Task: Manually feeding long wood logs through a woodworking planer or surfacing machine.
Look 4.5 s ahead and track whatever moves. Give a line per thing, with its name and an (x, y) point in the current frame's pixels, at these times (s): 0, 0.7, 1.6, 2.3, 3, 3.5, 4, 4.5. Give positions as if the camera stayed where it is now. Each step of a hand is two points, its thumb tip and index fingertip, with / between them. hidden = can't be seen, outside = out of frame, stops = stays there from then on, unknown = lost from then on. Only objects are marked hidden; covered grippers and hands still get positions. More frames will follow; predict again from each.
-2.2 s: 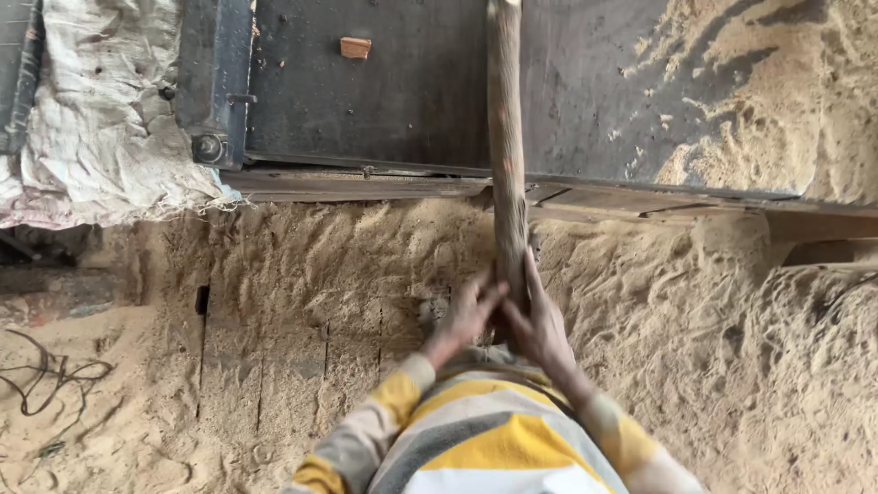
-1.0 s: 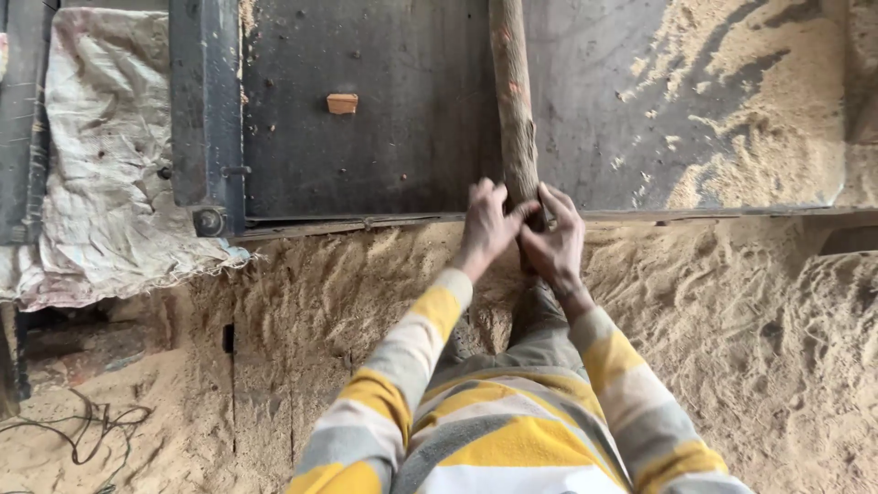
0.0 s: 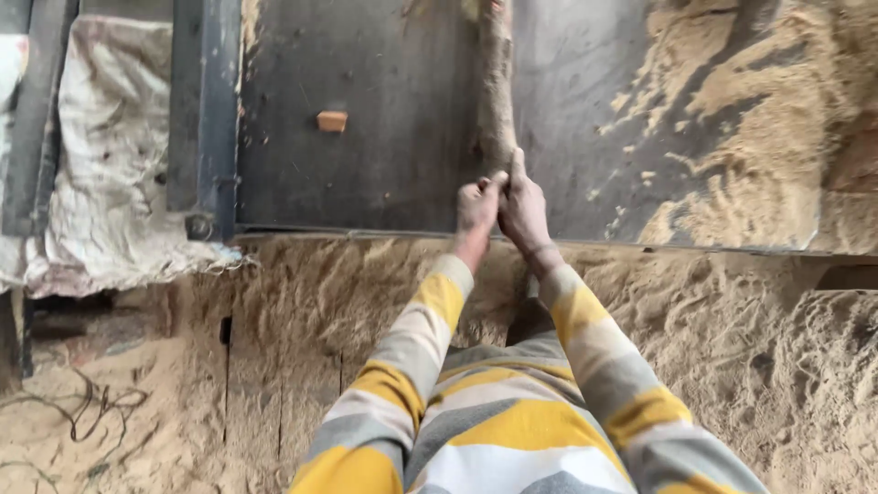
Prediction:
thin grey-brown log: (497, 82) outside hidden hidden hidden hidden hidden hidden
dark knotted log: hidden outside (487, 129) (486, 87) (477, 37) (476, 36) (455, 8) (455, 8)
straight reddish log: hidden (863, 118) (863, 118) (863, 118) (863, 118) (863, 118) (863, 118) (722, 91)
left hand: (502, 171)/(502, 192) (492, 228)/(496, 233) (474, 260)/(458, 223) (476, 215)/(463, 202) (469, 137)/(450, 113) (472, 111)/(457, 96) (454, 199)/(432, 189) (511, 299)/(481, 258)
right hand: (492, 182)/(518, 144) (682, 19)/outside (469, 216)/(517, 160) (467, 182)/(518, 139) (472, 146)/(507, 116) (672, 243)/(714, 223) (803, 169)/outside (660, 193)/(692, 146)

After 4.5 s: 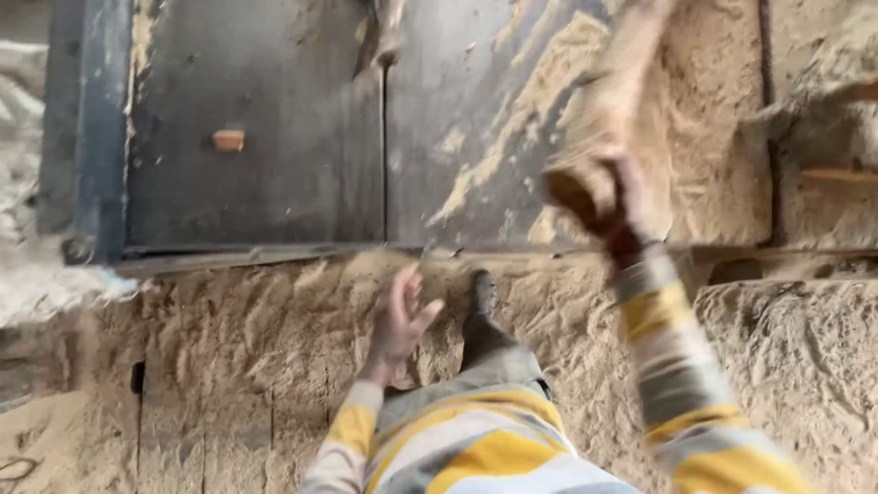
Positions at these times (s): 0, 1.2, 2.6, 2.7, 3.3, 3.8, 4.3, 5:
straight reddish log: (615, 103) (397, 288) (400, 156) (399, 150) (403, 105) (401, 59) (412, 8) (412, 8)
left hand: (441, 301)/(413, 263) outside/(386, 394) (416, 325)/(389, 224) (415, 313)/(386, 210) (401, 222)/(377, 164) (398, 171)/(380, 147) (400, 259)/(371, 211) (392, 244)/(371, 210)
right hand: (571, 195)/(595, 151) (410, 468)/(424, 416) (414, 286)/(410, 265) (416, 269)/(413, 248) (430, 231)/(446, 204) (415, 183)/(435, 166) (478, 217)/(479, 204) (531, 215)/(531, 196)

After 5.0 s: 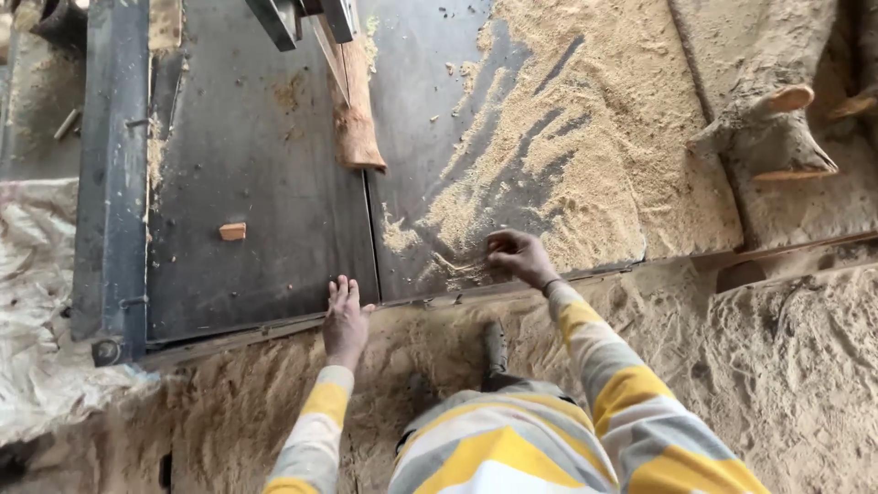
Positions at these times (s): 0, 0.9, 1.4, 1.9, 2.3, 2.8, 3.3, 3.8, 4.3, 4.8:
slender curved brown log: hidden hidden (495, 63) (478, 88) (440, 147) (385, 301) (347, 322) (351, 275) (345, 212) (336, 170)
left hand: (374, 306)/(350, 279) (387, 303)/(350, 274) (386, 301)/(349, 274) (381, 297)/(346, 269) (383, 302)/(346, 270) (417, 459)/(409, 419) outside/(372, 462) (428, 449)/(382, 386) (402, 338)/(355, 277) (370, 269)/(329, 206)
right hand: (492, 256)/(489, 240) (531, 199)/(524, 194) (541, 127)/(550, 117) (522, 178)/(524, 113) (477, 268)/(484, 202) (412, 468)/(432, 401) (367, 479)/(389, 419) (374, 393)/(396, 335) (360, 285)/(378, 231) (342, 237)/(364, 181)

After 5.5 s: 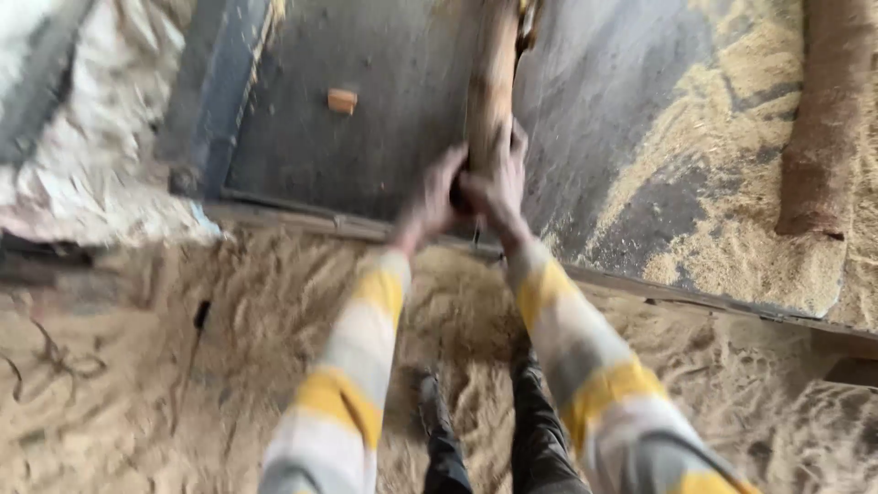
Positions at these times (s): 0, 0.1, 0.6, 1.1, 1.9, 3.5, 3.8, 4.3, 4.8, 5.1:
slender curved brown log: (491, 89) (489, 117) (509, 176) (489, 190) (509, 148) hidden hidden hidden hidden hidden
curved reddish log: (826, 117) (826, 117) (826, 117) (826, 117) (826, 117) (509, 291) (499, 289) (503, 229) (503, 157) (504, 150)
left hand: (484, 218)/(462, 141) (487, 269)/(459, 178) (524, 368)/(492, 275) (419, 289)/(410, 254) (521, 267)/(489, 224) unknown
right hand: (465, 174)/(512, 112) (467, 234)/(513, 172) (505, 341)/(551, 286) (504, 303)/(520, 280) (546, 211)/(537, 194) (430, 463)/(505, 418) (452, 400)/(508, 368) (467, 307)/(517, 278) (478, 183)/(525, 152) (476, 194)/(524, 161)

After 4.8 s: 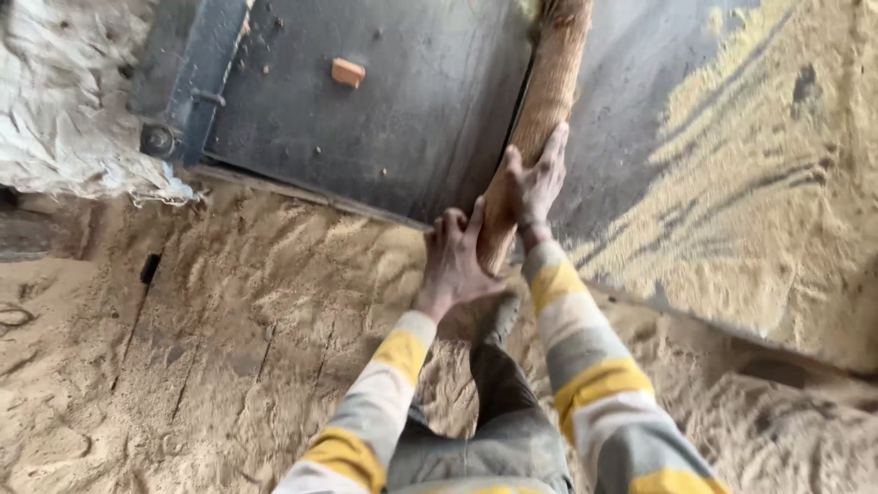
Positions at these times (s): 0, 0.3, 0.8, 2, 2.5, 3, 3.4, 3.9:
curved reddish log: (538, 123) (545, 115) (519, 186) (605, 30) hidden hidden hidden hidden
thick pale log with branch stubs: hidden hidden hidden outside outside (736, 314) (615, 337) (556, 439)
left hand: (511, 281)/(477, 198) (501, 288)/(468, 217) (444, 369)/(418, 311) (496, 283)/(469, 251) (435, 382)/(412, 353) (543, 282)/(531, 230) (512, 453)/(507, 410) outside
right hand: (513, 148)/(569, 122) (509, 160)/(568, 132) (458, 267)/(524, 243) outside (874, 345)/(873, 343) (519, 389)/(558, 364) outside/(561, 481) outside

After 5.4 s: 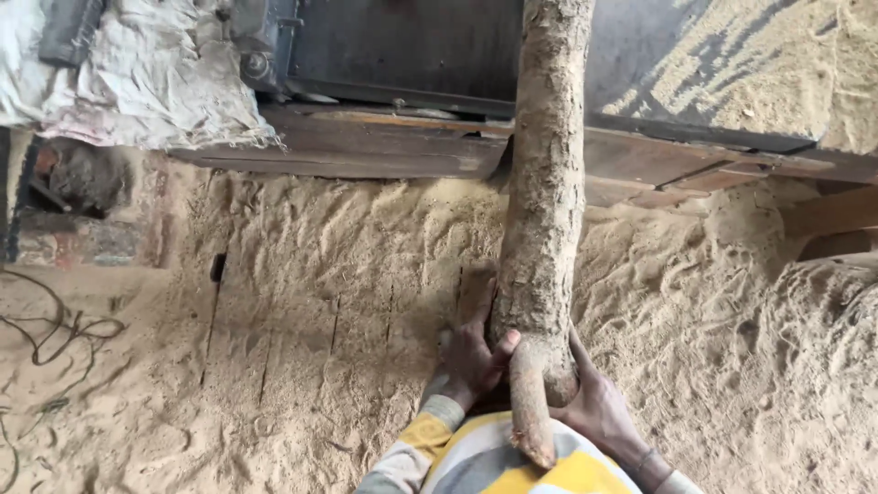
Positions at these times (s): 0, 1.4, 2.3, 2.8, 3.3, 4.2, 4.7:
thick pale log with branch stubs: (546, 199) (588, 131) (589, 56) (590, 7) outside outside outside
left hand: (516, 335)/(485, 279) (562, 220)/(528, 191) (554, 211)/(527, 155) (533, 144)/(524, 103) (543, 100)/(515, 52) (540, 138)/(510, 100) (537, 142)/(509, 97)
right hand: (530, 408)/(575, 319) (585, 305)/(619, 220) (598, 200)/(618, 125) (598, 136)/(621, 68) (584, 83)/(608, 27) outside outside

